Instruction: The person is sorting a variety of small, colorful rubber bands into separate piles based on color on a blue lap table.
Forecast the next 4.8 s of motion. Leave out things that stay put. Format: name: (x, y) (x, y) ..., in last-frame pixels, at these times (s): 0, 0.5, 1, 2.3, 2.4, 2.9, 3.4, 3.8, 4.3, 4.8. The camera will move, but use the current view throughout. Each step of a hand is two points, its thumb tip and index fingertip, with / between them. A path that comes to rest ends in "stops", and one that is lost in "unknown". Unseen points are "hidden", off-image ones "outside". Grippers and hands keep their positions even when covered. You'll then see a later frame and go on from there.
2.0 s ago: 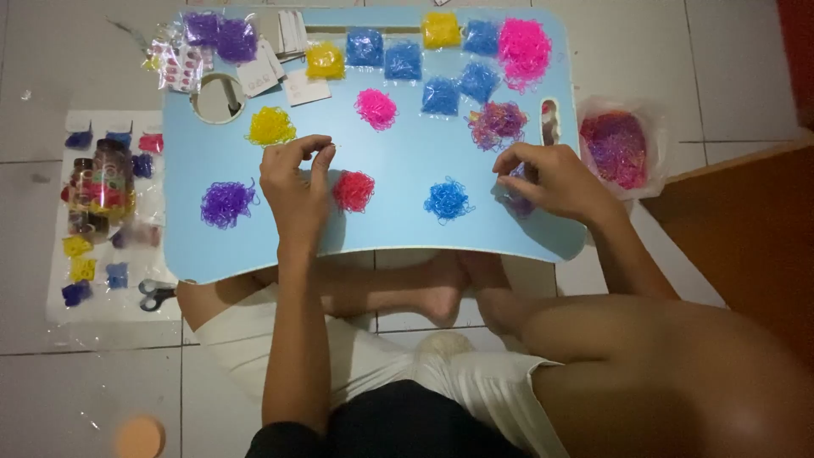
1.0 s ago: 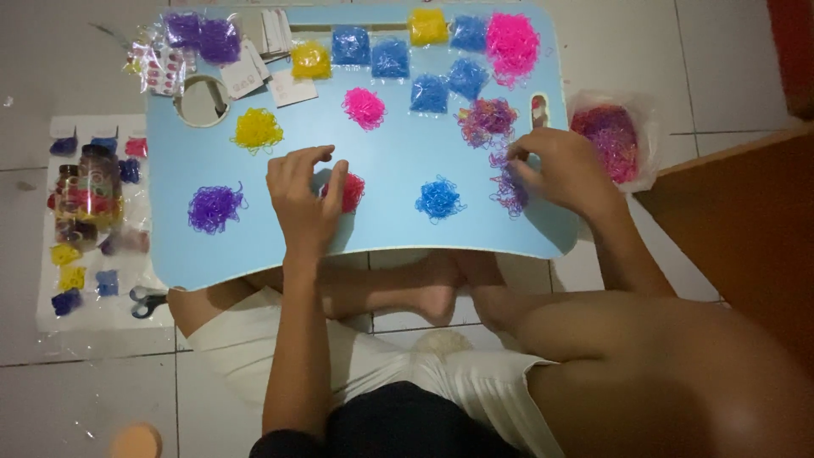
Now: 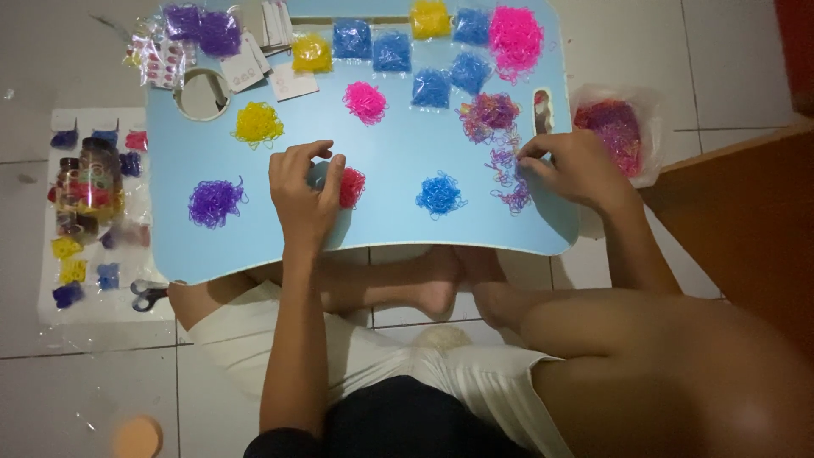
left hand: (338, 152)/(332, 142) (336, 153)/(330, 142) (336, 154)/(330, 144) (338, 153)/(332, 142) (342, 156)/(337, 144) (468, 175)/(467, 161) (362, 114)/(359, 102) (463, 199)/(454, 158) (469, 215)/(461, 179) (469, 215)/(461, 178)
right hand: (530, 163)/(525, 158) (537, 165)/(530, 161) (528, 210)/(535, 192) (506, 136)/(507, 131) (507, 137)/(505, 130) (469, 171)/(470, 159) (514, 146)/(511, 136) (515, 151)/(511, 142) (519, 160)/(518, 156) (528, 161)/(520, 152)

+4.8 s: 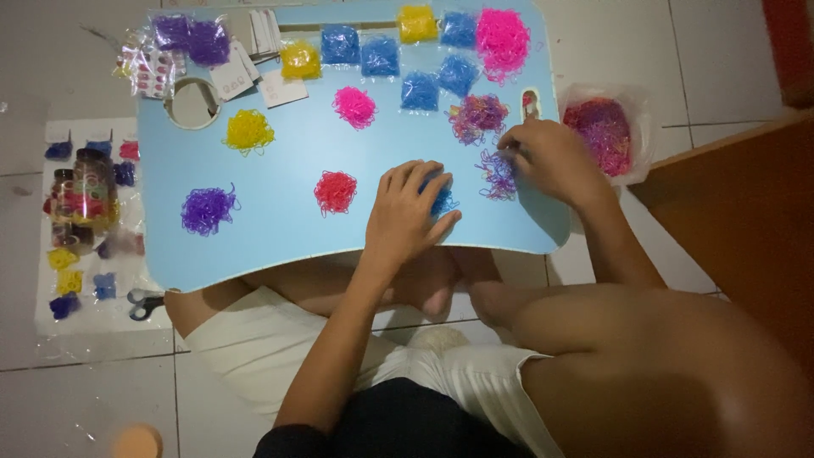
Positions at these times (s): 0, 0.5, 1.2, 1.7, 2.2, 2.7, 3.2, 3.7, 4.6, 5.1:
left hand: (459, 213)/(450, 177) (457, 213)/(449, 176) (458, 212)/(448, 175) (457, 213)/(448, 175) (456, 212)/(447, 174) (457, 212)/(447, 166) (461, 211)/(457, 161) (460, 208)/(456, 179) (462, 210)/(453, 160) (463, 211)/(452, 160)
right hand: (516, 158)/(508, 150) (508, 174)/(501, 167) (514, 177)/(502, 170) (508, 171)/(506, 166) (502, 161)/(497, 153) (498, 162)/(490, 149) (491, 155)/(482, 147) (520, 136)/(511, 130) (508, 151)/(508, 143) (508, 154)/(511, 151)

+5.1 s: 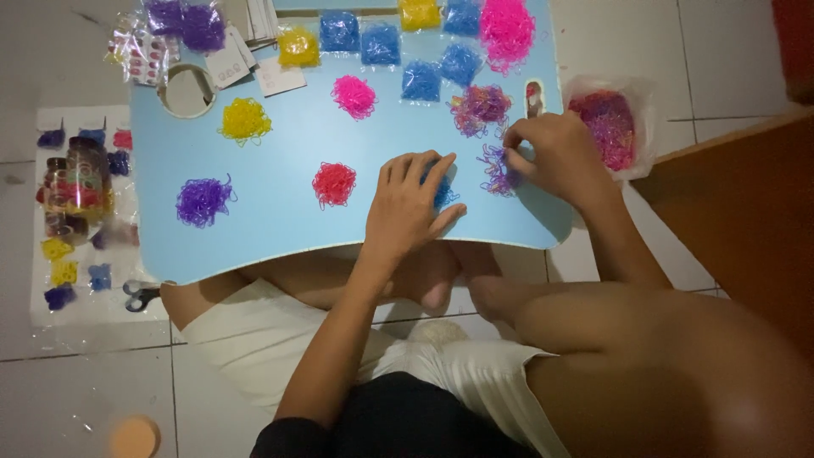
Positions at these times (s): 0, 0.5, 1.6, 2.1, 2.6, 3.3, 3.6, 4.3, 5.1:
left hand: (463, 206)/(453, 154) (450, 187)/(453, 182) (367, 182)/(345, 162) (358, 177)/(345, 163) (367, 181)/(346, 152) (429, 193)/(429, 189) (228, 177)/(230, 179) (249, 182)/(218, 172) (236, 181)/(215, 174)
right hand: (509, 148)/(512, 145) (462, 184)/(459, 181) (503, 129)/(499, 124) (477, 163)/(480, 151) (483, 145)/(483, 140) (460, 189)/(458, 177) (463, 183)/(462, 174) (476, 161)/(472, 154) (505, 167)/(494, 155)

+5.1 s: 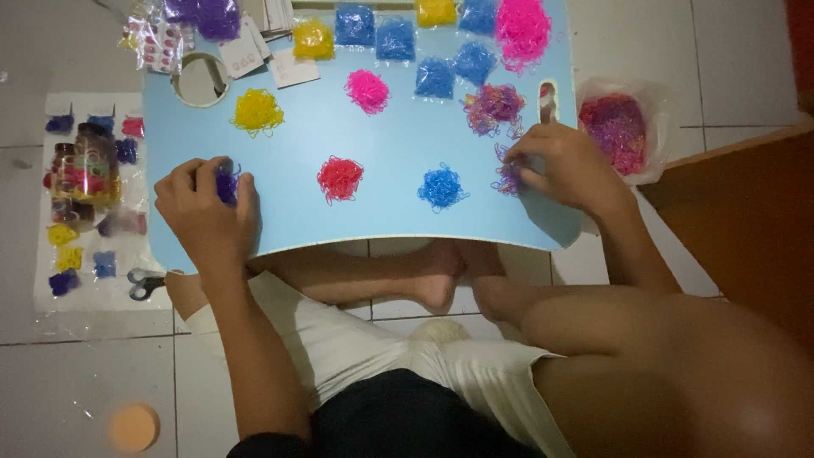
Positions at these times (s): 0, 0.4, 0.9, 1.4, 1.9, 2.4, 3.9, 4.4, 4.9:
left hand: (249, 171)/(228, 164) (248, 172)/(226, 164) (248, 170)/(227, 162) (248, 170)/(227, 162) (248, 170)/(226, 161) (246, 171)/(225, 163) (362, 132)/(371, 140) (274, 113)/(270, 98) (470, 212)/(465, 157)
right hand: (522, 168)/(512, 156) (519, 173)/(514, 164) (519, 167)/(515, 161) (518, 161)/(516, 155) (512, 164)/(508, 155) (511, 167)/(505, 155) (497, 172)/(494, 167) (532, 151)/(523, 146) (541, 157)/(532, 146)

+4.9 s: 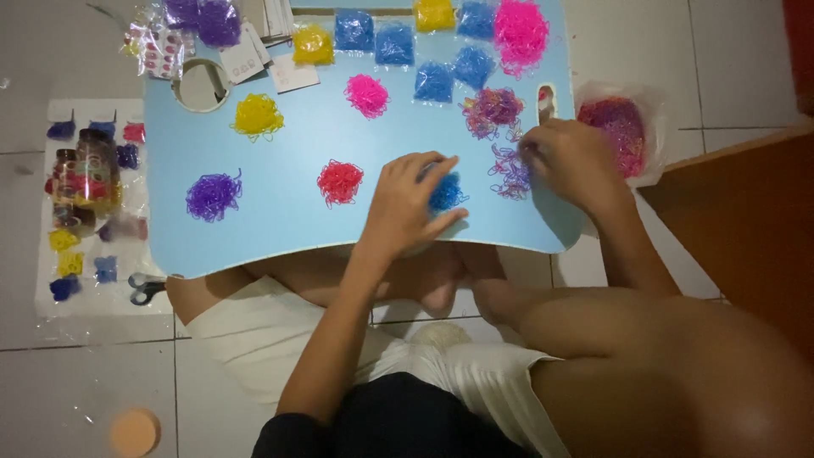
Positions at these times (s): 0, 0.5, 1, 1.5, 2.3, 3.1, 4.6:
left hand: (465, 213)/(459, 158) (462, 205)/(461, 183) stops
right hand: (534, 157)/(525, 147) (538, 170)/(530, 160) (531, 146)/(526, 134) (521, 148)/(516, 139) (514, 148)/(508, 138) (521, 166)/(520, 150) (526, 155)/(519, 144)

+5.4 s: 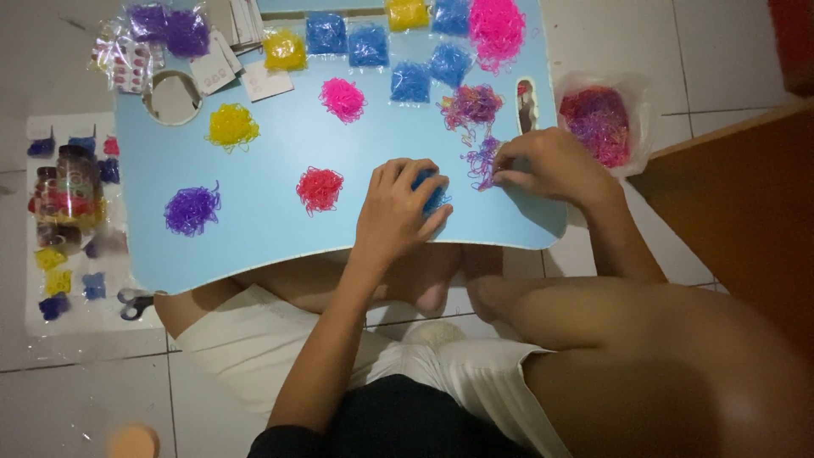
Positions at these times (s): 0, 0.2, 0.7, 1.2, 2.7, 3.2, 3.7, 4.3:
left hand: (446, 207)/(444, 182) (446, 206)/(445, 182) (447, 206)/(445, 182) (446, 206)/(445, 182) (447, 206)/(444, 181) (467, 177)/(466, 167) (401, 160)/(405, 158) (446, 209)/(437, 168)
right hand: (504, 177)/(499, 168) (508, 160)/(505, 156) (508, 146)/(501, 143) (482, 190)/(483, 142) (490, 144)/(486, 139) (477, 173)/(471, 166) (485, 155)/(478, 149) (477, 174)/(479, 162)

